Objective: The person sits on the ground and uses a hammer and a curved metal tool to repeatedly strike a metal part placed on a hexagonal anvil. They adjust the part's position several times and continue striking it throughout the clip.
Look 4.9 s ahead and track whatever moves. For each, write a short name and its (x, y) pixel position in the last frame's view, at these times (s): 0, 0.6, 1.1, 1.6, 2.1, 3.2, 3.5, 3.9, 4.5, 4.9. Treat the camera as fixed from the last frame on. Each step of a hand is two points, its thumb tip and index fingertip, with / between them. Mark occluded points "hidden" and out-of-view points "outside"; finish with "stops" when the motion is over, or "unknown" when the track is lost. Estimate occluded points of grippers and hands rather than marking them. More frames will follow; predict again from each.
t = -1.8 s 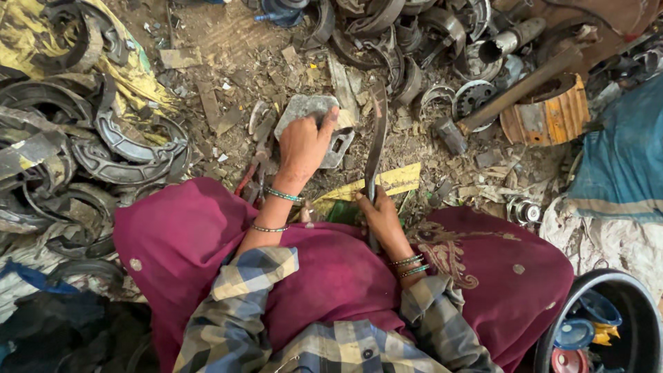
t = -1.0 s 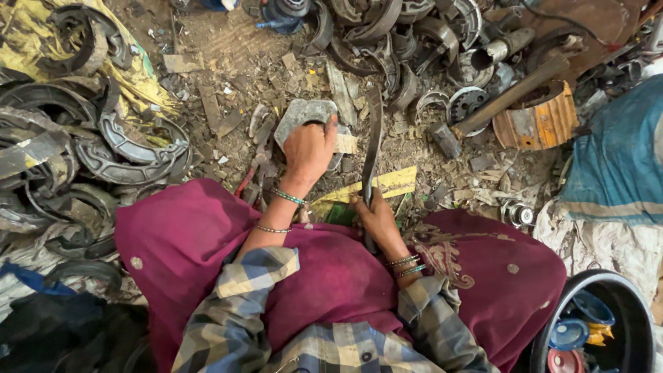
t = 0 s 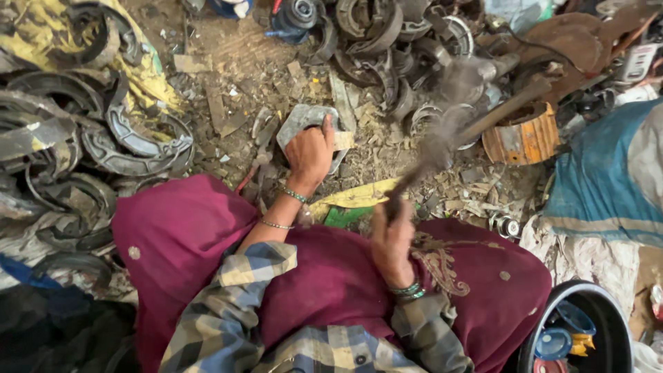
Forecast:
curved metal machete: (432, 157) (536, 239) (542, 221) (547, 200) (549, 186) (561, 227) (415, 110) (364, 133) (408, 106) (358, 139)
right hand: (377, 210)/(383, 200) (400, 213)/(408, 200) (406, 205)/(413, 200) (416, 200)/(420, 194) (424, 201)/(427, 192) (424, 188)/(425, 184) (385, 176)/(400, 168) (360, 179)/(372, 171) (381, 175)/(390, 170) (360, 178)/(373, 170)

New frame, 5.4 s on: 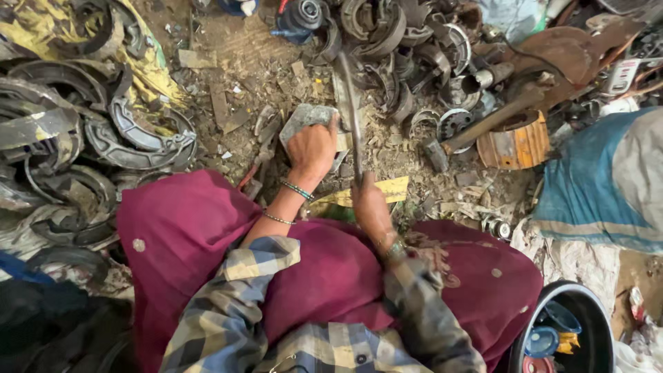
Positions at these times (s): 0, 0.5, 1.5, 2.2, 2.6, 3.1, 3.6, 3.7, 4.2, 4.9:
curved metal machete: (355, 130) (383, 118) (491, 145) (399, 108) (355, 135) (371, 114) (414, 113) (360, 125) (363, 125) (403, 108)
right hand: (369, 179)/(373, 169) (379, 184)/(384, 171) (389, 182)/(396, 175) (374, 175)/(382, 171) (360, 180)/(371, 168) (365, 175)/(373, 170) (368, 173)/(372, 167) (355, 175)/(363, 166) (359, 171)/(369, 167) (376, 175)/(388, 171)

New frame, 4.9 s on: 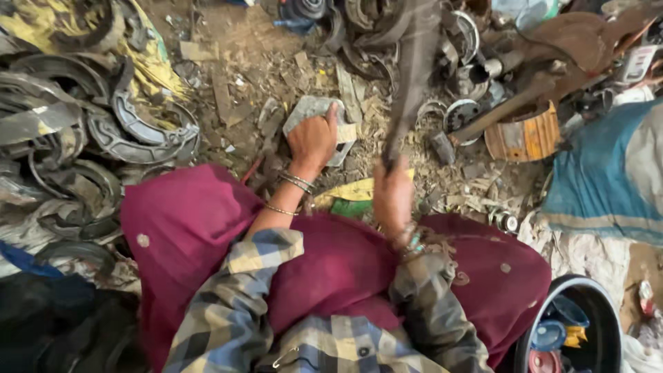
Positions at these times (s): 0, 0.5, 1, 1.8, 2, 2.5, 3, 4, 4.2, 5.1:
curved metal machete: (408, 98) (412, 98) (411, 95) (411, 106) (412, 99) (395, 111) (373, 123) (355, 127) (342, 133) (343, 132)
brake shoe with pale lining: (342, 133) (340, 132) (341, 134) (341, 134) (342, 136) (341, 135) (337, 132) (318, 114) (313, 104) (314, 108)
left hand: (337, 107)/(325, 133) (334, 105)/(322, 133) (336, 107)/(321, 134) (335, 107)/(322, 135) (337, 108)/(323, 135) (335, 107)/(320, 136) (331, 105)/(318, 133) (302, 84)/(298, 115) (313, 99)/(293, 95) (313, 123)/(305, 98)
right hand: (380, 167)/(393, 164) (383, 163)/(393, 160) (382, 165)/(390, 160) (383, 173)/(391, 164) (383, 166)/(394, 162) (373, 167)/(384, 163) (363, 173)/(377, 163) (344, 174)/(354, 170) (335, 175)/(347, 171) (338, 176)/(346, 168)

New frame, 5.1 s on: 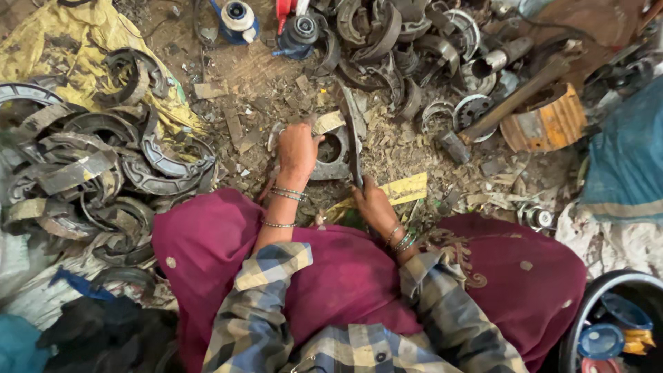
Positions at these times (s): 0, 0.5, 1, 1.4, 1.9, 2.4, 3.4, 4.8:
curved metal machete: (354, 143) (358, 131) (363, 132) (505, 130) (501, 112) (551, 160) (559, 159) (489, 82)
brake shoe with pale lining: (323, 123) (329, 123) (334, 122) stops
left hand: (324, 138)/(314, 116) (329, 130)/(320, 131) (330, 126)/(326, 131) stops
right hand: (354, 186)/(361, 177) (370, 180)/(381, 173) (376, 177)/(386, 167) (394, 172)/(400, 164) (392, 167)/(402, 158) (406, 172)/(410, 168) (417, 162)/(415, 165) (419, 163)/(428, 154)

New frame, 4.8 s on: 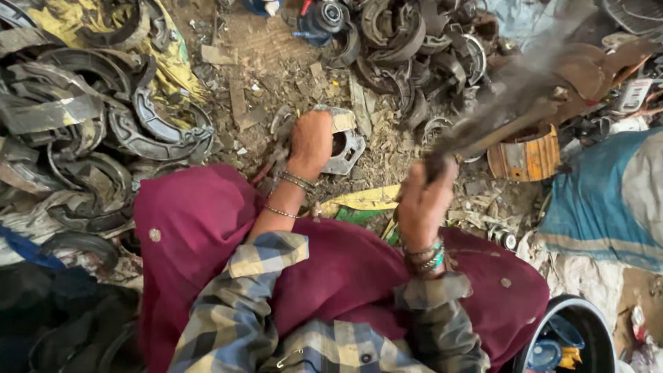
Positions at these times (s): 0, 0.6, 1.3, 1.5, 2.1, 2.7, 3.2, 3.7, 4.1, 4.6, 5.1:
curved metal machete: (492, 112) (547, 191) (373, 132) (480, 115) (518, 140) (405, 115) (416, 115) (412, 117) (518, 145) (465, 126) (446, 144)
right hand: (414, 175)/(423, 167) (406, 171)/(411, 164) (367, 175)/(378, 171) (410, 171)/(419, 168) (407, 178)/(417, 173) (379, 175)/(389, 171) (387, 172)/(384, 179) (380, 175)/(393, 169) (397, 179)/(408, 172) (384, 177)/(394, 172) (381, 175)/(390, 170)

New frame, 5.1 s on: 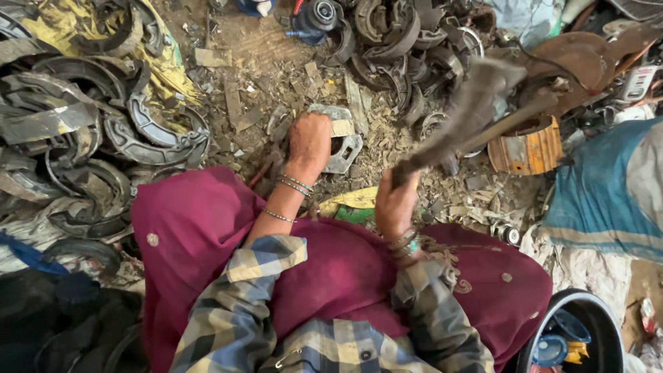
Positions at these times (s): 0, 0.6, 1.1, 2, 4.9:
curved metal machete: (445, 140) (359, 127) (414, 132) (407, 126) (367, 149)
brake shoe with pale lining: (337, 127) (337, 128) (338, 126) (332, 127) (220, 19)
left hand: (322, 126)/(321, 130) (322, 124)/(322, 127) (326, 120)/(326, 124) (318, 122)/(319, 126) (199, 2)/outside
right hand: (381, 173)/(389, 168) (360, 176)/(374, 171) (371, 171)/(380, 166) (371, 173)/(383, 167) outside

